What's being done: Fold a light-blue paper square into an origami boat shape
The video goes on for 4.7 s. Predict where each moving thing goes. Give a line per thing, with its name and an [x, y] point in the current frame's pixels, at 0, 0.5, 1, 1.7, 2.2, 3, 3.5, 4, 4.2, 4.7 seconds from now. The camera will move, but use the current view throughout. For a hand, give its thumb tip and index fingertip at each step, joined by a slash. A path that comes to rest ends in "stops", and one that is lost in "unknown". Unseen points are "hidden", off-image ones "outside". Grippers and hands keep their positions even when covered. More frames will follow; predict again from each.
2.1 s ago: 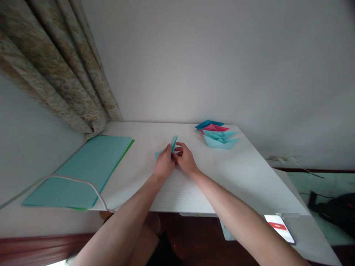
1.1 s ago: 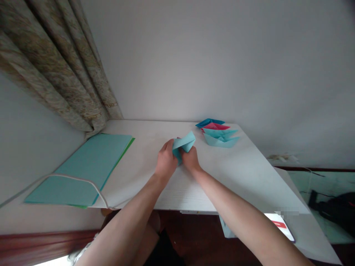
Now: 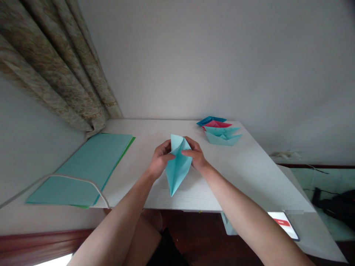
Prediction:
light-blue partly folded origami paper: [178, 163] [180, 168] [177, 169] [171, 168] [164, 162] [180, 147] [181, 146] [179, 144] [182, 135] [170, 144]
left hand: [175, 158]/[179, 144] [175, 144]/[173, 150] [175, 145]/[173, 152] [176, 149]/[176, 152] [160, 144]/[160, 149] [181, 150]/[183, 147] [178, 147]/[179, 149] [173, 147]/[177, 147] [173, 145]/[173, 140] [169, 156]/[166, 140]
right hand: [181, 151]/[179, 144] [179, 147]/[178, 146] [181, 147]/[174, 141] [181, 145]/[178, 139] [167, 179]/[171, 172] [182, 147]/[181, 148] [185, 146]/[187, 151] [184, 148]/[182, 148] [182, 148]/[176, 148] [177, 151]/[177, 147]

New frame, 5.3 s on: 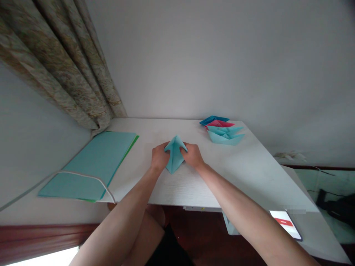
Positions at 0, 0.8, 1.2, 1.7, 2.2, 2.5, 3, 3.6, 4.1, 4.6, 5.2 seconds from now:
light-blue partly folded origami paper: [175, 154] [179, 147] [179, 149] [175, 154] [176, 152] [176, 152] [175, 154] stops
left hand: [169, 151]/[174, 144] [170, 151]/[178, 144] [169, 154]/[177, 144] [164, 154]/[172, 142] [163, 156]/[175, 144] [162, 154]/[175, 144] [161, 157]/[174, 145] [171, 154]/[174, 145] stops
right hand: [181, 148]/[174, 147] [176, 159]/[173, 154] [172, 159]/[172, 154] [181, 156]/[175, 156] [172, 161]/[168, 155] [175, 164]/[169, 161] [179, 152]/[178, 142] [178, 152]/[176, 144] [175, 160]/[171, 148] stops

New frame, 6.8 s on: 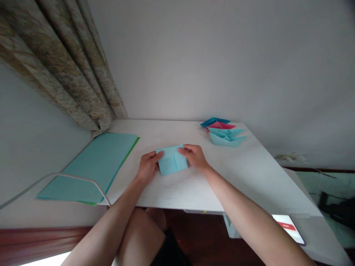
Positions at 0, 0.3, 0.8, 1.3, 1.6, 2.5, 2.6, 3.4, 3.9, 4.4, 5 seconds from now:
light-blue partly folded origami paper: [172, 160] [171, 161] [171, 161] [178, 160] [179, 160] [180, 160] [181, 158] [181, 154] [181, 156] [180, 151] [178, 150]
left hand: [165, 152]/[164, 155] [163, 154]/[160, 162] [159, 154]/[162, 161] [165, 158]/[162, 153] [169, 160]/[165, 155] [170, 160]/[163, 160] [169, 160]/[163, 160] [170, 159]/[166, 160] [171, 161]/[167, 164] [169, 154]/[163, 149] [167, 151]/[166, 151]
right hand: [178, 149]/[183, 155] [178, 151]/[186, 158] [179, 150]/[184, 157] [184, 147]/[187, 154] [183, 147]/[185, 152] [182, 149]/[185, 155] [183, 148]/[186, 153] [186, 147]/[187, 150] [187, 146]/[186, 150] [188, 143]/[189, 145] [189, 143]/[189, 146]

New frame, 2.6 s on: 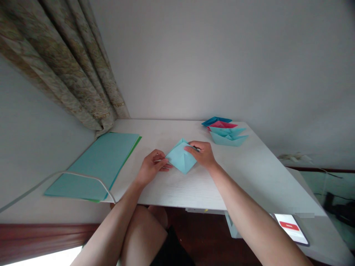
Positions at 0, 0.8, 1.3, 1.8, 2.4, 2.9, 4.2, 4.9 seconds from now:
light-blue partly folded origami paper: [182, 157] [182, 153] [183, 155] [181, 150] [180, 149] [180, 150] [180, 149] [178, 151]
left hand: [170, 159]/[164, 159] [171, 158]/[167, 159] [172, 160]/[168, 163] [170, 153]/[165, 148] [169, 150]/[167, 150] [165, 149]/[166, 150] [171, 161]/[168, 165] [167, 152]/[159, 141]
right hand: [184, 147]/[187, 152] [187, 146]/[188, 149] [188, 145]/[187, 149] [190, 142]/[190, 144] [190, 142]/[190, 145] [190, 142]/[190, 145] [189, 143]/[190, 145] [187, 144]/[190, 148]

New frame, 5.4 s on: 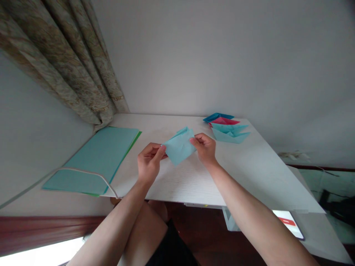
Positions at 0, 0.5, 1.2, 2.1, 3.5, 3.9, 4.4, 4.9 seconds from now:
light-blue partly folded origami paper: [179, 146] [177, 150] [173, 154] [181, 165] [179, 163] [178, 164] [179, 164] [179, 174]
left hand: [165, 146]/[164, 149] [160, 143]/[160, 149] [162, 149]/[162, 147] [171, 166]/[180, 157] [177, 170]/[179, 155] [178, 171]/[177, 154] [179, 176]/[185, 161] [179, 192]/[183, 171]
right hand: [190, 139]/[192, 143] [186, 142]/[189, 146] [182, 148]/[186, 153] [183, 152]/[180, 147] [182, 151]/[192, 139] [175, 144]/[193, 133] [189, 157]/[201, 142] [183, 183]/[200, 155]

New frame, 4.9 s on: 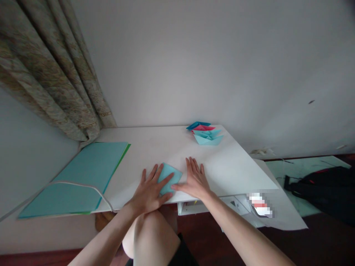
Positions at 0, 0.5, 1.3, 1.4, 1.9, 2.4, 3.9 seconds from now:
light-blue partly folded origami paper: [169, 178] [168, 179] [171, 185] [171, 184] [176, 187] [176, 181] [180, 183]
left hand: [170, 194]/[173, 175] [171, 193]/[173, 174] [167, 184]/[168, 170] [163, 184]/[166, 171] [159, 191]/[165, 183] [166, 188]/[177, 175] [177, 186]/[184, 175]
right hand: [173, 186]/[186, 159] [180, 169]/[192, 155] [172, 166]/[190, 153] [170, 166]/[189, 152] [171, 166]/[187, 151] [180, 168]/[190, 152] [183, 168]/[197, 152]

